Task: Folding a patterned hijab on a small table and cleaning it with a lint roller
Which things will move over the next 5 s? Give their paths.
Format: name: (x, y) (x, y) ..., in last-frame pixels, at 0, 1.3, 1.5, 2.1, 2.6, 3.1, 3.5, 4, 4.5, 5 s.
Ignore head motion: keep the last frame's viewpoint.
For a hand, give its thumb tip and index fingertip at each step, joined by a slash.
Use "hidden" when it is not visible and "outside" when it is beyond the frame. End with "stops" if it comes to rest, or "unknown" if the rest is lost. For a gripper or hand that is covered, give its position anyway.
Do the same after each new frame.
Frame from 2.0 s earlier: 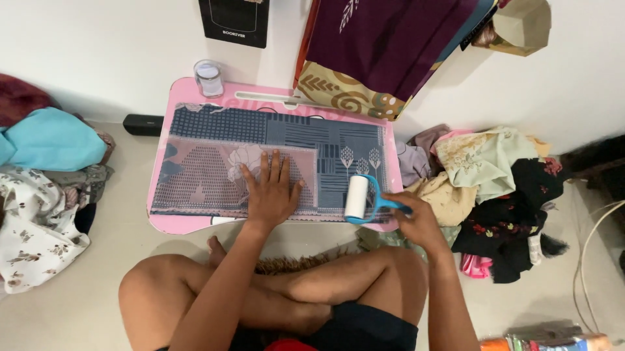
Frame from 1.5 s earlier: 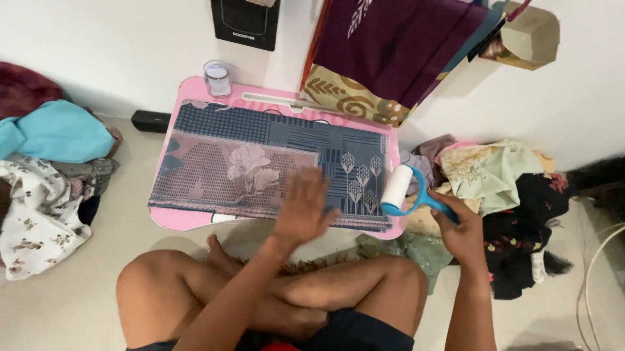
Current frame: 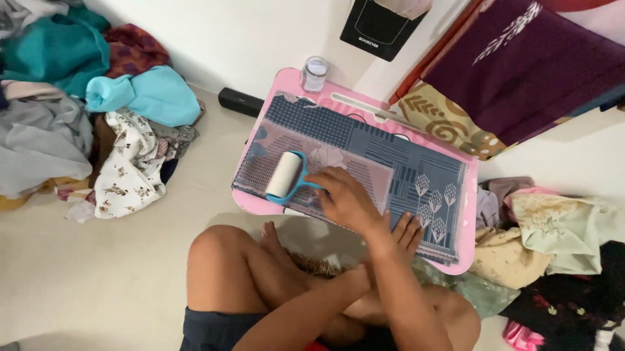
blue lint roller with white roll: (295, 179) (341, 151) (315, 140) (321, 129) (283, 106) (400, 150) (452, 175) (332, 137) (458, 199) (368, 178)
blue and pink patterned hijab: (353, 176) (353, 176) (353, 176) (353, 176) (353, 176) (343, 181) stops
left hand: (406, 254)/(422, 228) (311, 189)/(277, 164) (305, 190)/(273, 164) (304, 191)/(271, 166) (296, 193)/(266, 168) (299, 136)/(279, 113) (296, 136)/(275, 111) (289, 128)/(273, 112) (296, 131)/(277, 115) (297, 133)/(277, 116)
right hand: (319, 190)/(305, 180) (363, 166)/(350, 153) (339, 155)/(325, 142) (342, 145)/(330, 131) (305, 118)/(294, 105) (425, 161)/(413, 150) (477, 188)/(471, 176) (357, 147)/(347, 137) (481, 218)/(475, 203) (392, 189)/(385, 178)

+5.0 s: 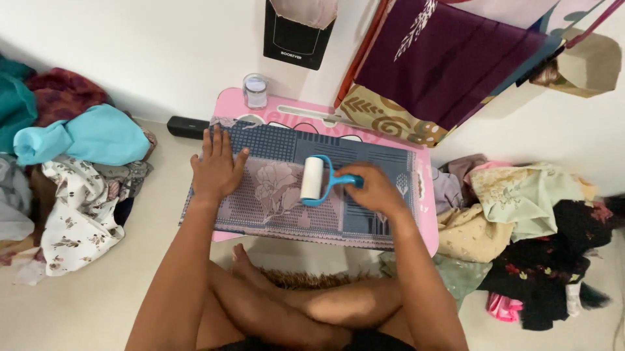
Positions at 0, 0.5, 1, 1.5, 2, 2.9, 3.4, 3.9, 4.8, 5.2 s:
blue lint roller with white roll: (323, 180) (415, 211) (355, 218) (436, 245) outside (586, 96) stops
blue and pink patterned hijab: (301, 183) (301, 183) (301, 183) (301, 183) (301, 183) (301, 183) (309, 197) (315, 228) (313, 208) (316, 186)
left hand: (246, 148)/(225, 135) (249, 150)/(227, 135) (250, 150)/(227, 136) (252, 152)/(228, 136) (245, 157)/(219, 135) (253, 193)/(233, 159) (218, 242)/(236, 213) (183, 283)/(217, 247) (227, 145)/(221, 148) (244, 128)/(231, 109)
right hand: (347, 188)/(338, 178) (439, 226)/(432, 214) (381, 227)/(372, 219) (463, 265)/(457, 251) outside (457, 204)/(474, 183) (398, 264)/(394, 235) (445, 291)/(433, 265) (417, 178)/(419, 175) (411, 172)/(429, 152)

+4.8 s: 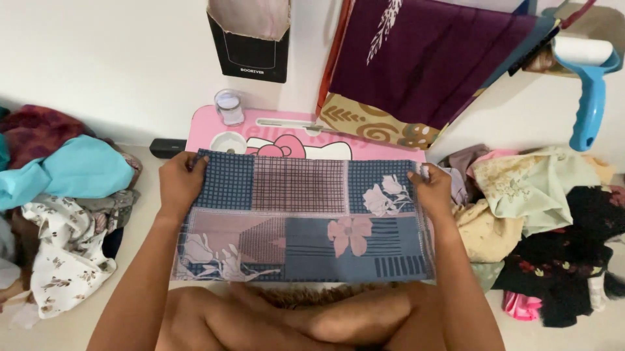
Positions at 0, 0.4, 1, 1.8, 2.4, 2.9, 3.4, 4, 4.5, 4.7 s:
blue lint roller with white roll: (587, 72) (587, 72) (587, 72) (587, 72) outside (359, 211) (233, 207) (306, 230) (187, 222) (245, 214)
blue and pink patterned hijab: (305, 214) (302, 194) (303, 193) stops
left hand: (205, 160)/(199, 163) (217, 142)/(200, 124) (222, 215)/(202, 189) (207, 212)/(217, 201) (224, 207)/(198, 172) (373, 274)/(376, 231) (368, 268)/(368, 240) (367, 264)/(368, 231) (365, 276)/(367, 245) (368, 277)/(369, 242)
right hand: (411, 174)/(413, 171) (402, 169)/(419, 146) (386, 216)/(405, 191) (547, 183)/(554, 179) (624, 104)/outside (382, 230)/(378, 211) (259, 216)/(244, 201) (337, 239)/(319, 219) (216, 225)/(197, 210) (271, 223)/(255, 203)

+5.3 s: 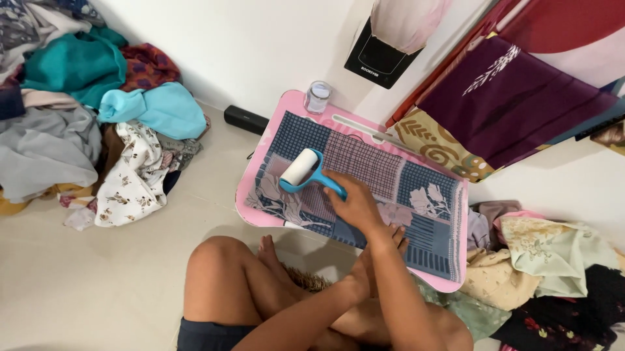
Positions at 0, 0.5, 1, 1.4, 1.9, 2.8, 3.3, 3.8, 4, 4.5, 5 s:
blue lint roller with white roll: (310, 173) (381, 206) (306, 160) (350, 174) (294, 143) (297, 122) (359, 169) (301, 141) (350, 176) (329, 170) (355, 167)
left hand: (396, 273)/(404, 237) (380, 314)/(397, 282) (382, 258)/(386, 221) (383, 269)/(386, 216) (381, 268)/(388, 222) (382, 270)/(389, 221) (379, 268)/(385, 213) (383, 268)/(388, 219) (379, 266)/(382, 216) (362, 279)/(381, 234) (300, 339)/(315, 302)
right hand: (327, 193)/(323, 175) (403, 226)/(400, 204) (331, 174)/(319, 154) (377, 190)/(363, 169) (316, 155)/(305, 137) (318, 132)/(310, 116) (389, 184)/(373, 164) (323, 156)/(314, 137) (377, 193)/(365, 171) (346, 187)/(341, 170) (374, 181)/(371, 164)

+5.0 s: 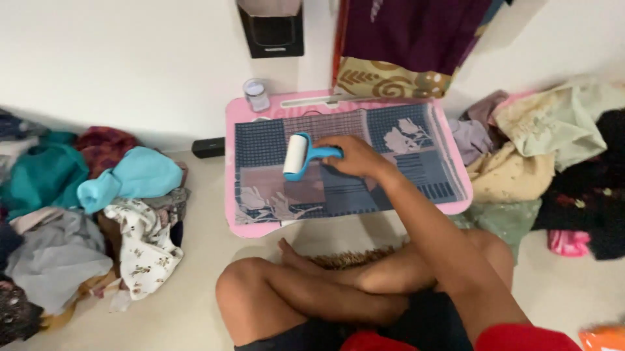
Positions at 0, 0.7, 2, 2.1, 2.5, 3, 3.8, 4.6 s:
blue lint roller with white roll: (306, 155) (248, 181) (417, 195) (434, 195) (334, 171) (425, 172) (387, 157) (404, 134)
left hand: (319, 334)/(317, 295) (250, 197)/(248, 190) (260, 200)/(238, 183) (260, 201)/(237, 184) (259, 202)/(238, 186) (261, 201)/(239, 185) (261, 200)/(239, 183) (264, 204)/(239, 183)
right hand: (326, 159)/(317, 145) (272, 186)/(257, 176) (445, 202)/(431, 190) (465, 198)/(449, 189) (362, 173)/(346, 163) (456, 178)/(443, 166) (415, 163)/(401, 150) (415, 148)/(410, 134)

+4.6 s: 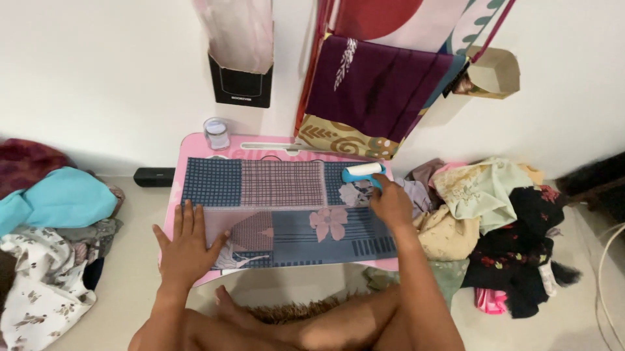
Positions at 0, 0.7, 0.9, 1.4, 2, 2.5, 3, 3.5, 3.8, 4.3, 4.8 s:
blue lint roller with white roll: (366, 175) (298, 167) (356, 168) (305, 163) (386, 168) (296, 169) (392, 173) (336, 215) (405, 229) (483, 136) (495, 82)
left hand: (223, 233)/(198, 209) (244, 184)/(230, 163) (245, 183)/(231, 162) (246, 182)/(232, 162) (246, 183)/(232, 162) (245, 184)/(230, 162) (245, 184)/(232, 162) (265, 226)/(248, 201) (265, 229)/(245, 203) (252, 229)/(233, 204) (251, 228)/(231, 203)
right hand: (376, 190)/(372, 176) (318, 165)/(306, 157) (380, 170)/(368, 161) (327, 161)/(313, 153) (409, 170)/(397, 162) (316, 167)/(304, 159) (413, 176)/(403, 165) (358, 216)/(345, 207) (430, 245)/(422, 229) (487, 177)/(500, 150) (496, 111)/(509, 89)

